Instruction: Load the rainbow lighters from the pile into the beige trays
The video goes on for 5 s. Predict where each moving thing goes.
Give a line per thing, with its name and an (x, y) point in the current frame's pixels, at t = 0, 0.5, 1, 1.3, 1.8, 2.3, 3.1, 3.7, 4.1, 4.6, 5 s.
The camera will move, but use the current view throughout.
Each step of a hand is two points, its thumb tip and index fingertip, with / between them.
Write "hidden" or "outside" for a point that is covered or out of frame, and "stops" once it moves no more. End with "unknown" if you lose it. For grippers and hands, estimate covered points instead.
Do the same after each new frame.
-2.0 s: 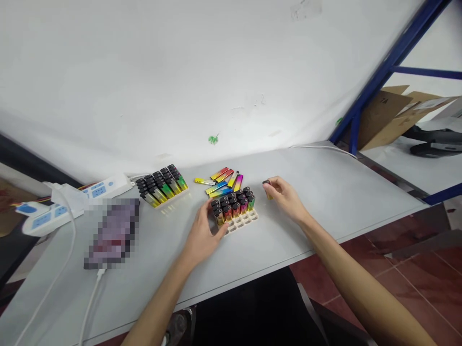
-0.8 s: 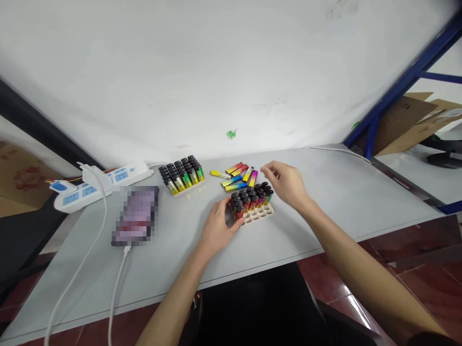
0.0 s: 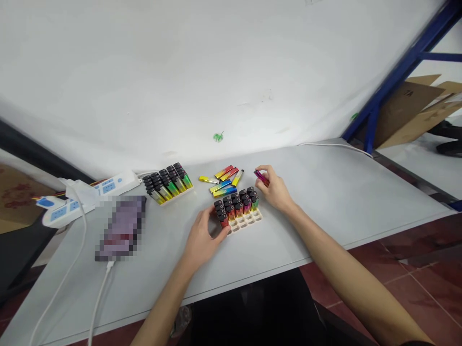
purple-yellow gradient lighter: (262, 178) (261, 179) (257, 177) (255, 173) (229, 175) (229, 176) (230, 181) (259, 160) (262, 172) (262, 173) (256, 169)
left hand: (227, 225)/(216, 206) (227, 225)/(215, 207) (227, 226)/(215, 206) (214, 194)/(213, 183) (228, 174)/(226, 172) (226, 176)/(228, 174) (224, 173)/(227, 170) (223, 175)/(226, 175) (231, 190)/(230, 186) (232, 194)/(228, 191) (232, 188)/(229, 185)
right hand: (259, 182)/(256, 172) (256, 180)/(254, 173) (259, 177)/(252, 173) (255, 175)/(250, 170) (236, 173)/(227, 173) (236, 173)/(231, 175) (231, 174)/(230, 176) (254, 154)/(250, 153) (260, 162)/(263, 176) (259, 161)/(263, 176) (255, 159)/(252, 169)

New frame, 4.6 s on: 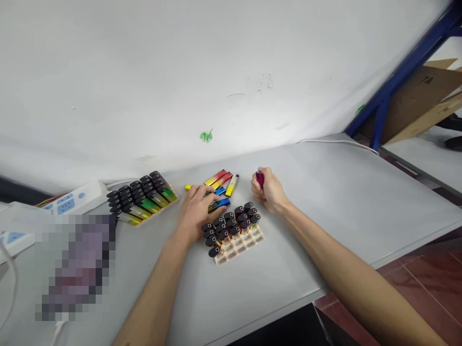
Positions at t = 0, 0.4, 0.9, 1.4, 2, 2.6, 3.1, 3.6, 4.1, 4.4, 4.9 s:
purple-yellow gradient lighter: (261, 180) (253, 177) (235, 247) (228, 245) stops
blue-yellow gradient lighter: (219, 191) (217, 194) (197, 186) (204, 184) (212, 188) (216, 184) (254, 177) (255, 180) (260, 187) (281, 201) (243, 245)
blue-yellow gradient lighter: (220, 204) (220, 204) (220, 204) (220, 204) (220, 204) (220, 204) (220, 204) (220, 204) (211, 199) (207, 198) (205, 197)
left hand: (225, 206)/(220, 203) (225, 201)/(221, 197) (201, 193)/(205, 181) (207, 195)/(210, 178) (214, 194)/(218, 176) (219, 197)/(220, 177) (214, 197)/(216, 189) (216, 202)/(216, 197) (213, 201)/(216, 198) (211, 199)/(213, 194) (212, 197)/(214, 191)
right hand: (257, 167)/(262, 185) (253, 167)/(248, 178) (240, 257)/(239, 239) (233, 259)/(228, 255) (233, 179)/(230, 174) (223, 179)/(222, 173) (253, 160)/(252, 178) (255, 164)/(255, 186) (260, 172)/(252, 186) (276, 206)/(269, 199) (243, 251)/(241, 236)

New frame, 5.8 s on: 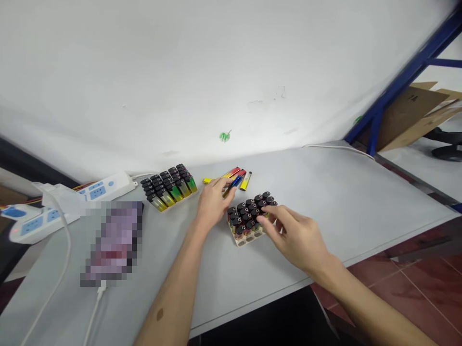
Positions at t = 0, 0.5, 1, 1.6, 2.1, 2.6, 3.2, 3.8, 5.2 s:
blue-yellow gradient lighter: (233, 185) (244, 180) (273, 174) (289, 168) (280, 175) (279, 182) (271, 220) (269, 215) (269, 215)
silver-yellow gradient lighter: (245, 181) (245, 181) (245, 181) (245, 181) (237, 190) (236, 188) (239, 184) (243, 185) (246, 191)
left hand: (234, 188)/(235, 183) (244, 187)/(243, 179) (237, 188)/(242, 187) (228, 193)/(240, 192) (236, 197)/(234, 192) (235, 195)/(234, 190) (240, 192)/(237, 186) (243, 193)/(243, 183) (246, 188)/(241, 188)
right hand: (263, 217)/(264, 212) (251, 175)/(246, 175) (273, 163)/(262, 161) (289, 154)/(285, 175) (279, 161)/(281, 183) (280, 173)/(272, 183) (273, 225)/(271, 216) (272, 181)/(267, 182) (249, 187)/(246, 186)

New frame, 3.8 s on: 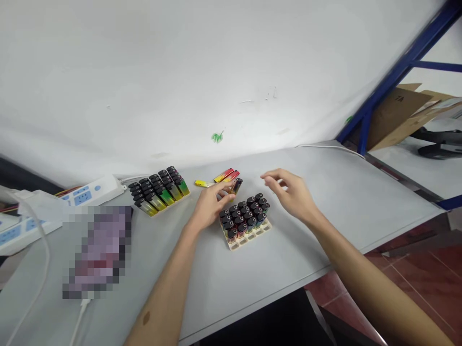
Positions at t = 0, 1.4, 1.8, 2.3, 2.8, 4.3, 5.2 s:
silver-yellow gradient lighter: (235, 187) (237, 194) (238, 191) (239, 190) (239, 190) (249, 180) (271, 177)
left hand: (236, 196)/(236, 185) (238, 190)/(234, 191) (239, 194)/(233, 195) (237, 193)/(233, 193) (238, 192)/(234, 193) (233, 189)/(234, 186) (228, 193)/(224, 191)
right hand: (264, 184)/(260, 184) (241, 189)/(239, 188) (241, 192)/(239, 190) (241, 192)/(241, 190) (241, 191)/(240, 190) (255, 170)/(254, 172) (270, 165)/(273, 184)

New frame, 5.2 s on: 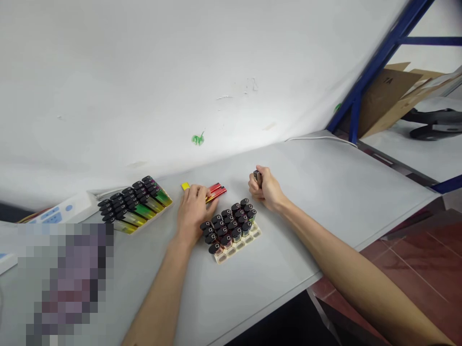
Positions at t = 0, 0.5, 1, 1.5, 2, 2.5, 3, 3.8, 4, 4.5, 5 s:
silver-yellow gradient lighter: (258, 179) (256, 194) (258, 224) (256, 221) stops
red-yellow gradient lighter: (217, 194) (218, 200) (214, 192) (215, 188) (219, 194) (221, 191) (222, 191) (222, 191) (246, 178) (257, 178) (257, 182)
red-yellow gradient lighter: (213, 188) (213, 188) (213, 188) (213, 188) (213, 188) (213, 188) (213, 188) (209, 191) (209, 191) (215, 195) (212, 199)
right hand: (255, 166)/(261, 187) (257, 186)/(252, 193) (262, 227)/(260, 216) (261, 195)/(256, 199) (228, 191)/(223, 183) (227, 189)/(224, 185) (224, 195)/(222, 191) (226, 189)/(227, 186) (242, 167)/(244, 168) (255, 168)/(258, 184) (255, 170)/(255, 187)

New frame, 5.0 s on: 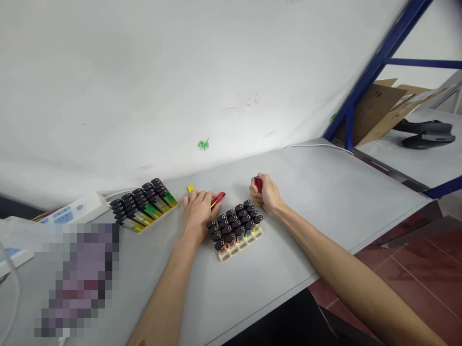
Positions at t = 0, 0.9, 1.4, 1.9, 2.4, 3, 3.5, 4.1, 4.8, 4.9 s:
red-yellow gradient lighter: (258, 185) (228, 257) (224, 253) stops
red-yellow gradient lighter: (217, 199) (212, 189) (217, 188) (224, 189) (224, 189) (224, 195) stops
left hand: (220, 202)/(217, 200) (212, 192)/(212, 188) (217, 191)/(217, 186) (225, 196)/(224, 191) (224, 195)/(222, 190) (224, 198)/(220, 199) stops
right hand: (256, 173)/(257, 189) (228, 266)/(223, 257) (239, 195)/(235, 200) (229, 189)/(225, 185) (228, 191)/(227, 188) (227, 197)/(225, 192) stops

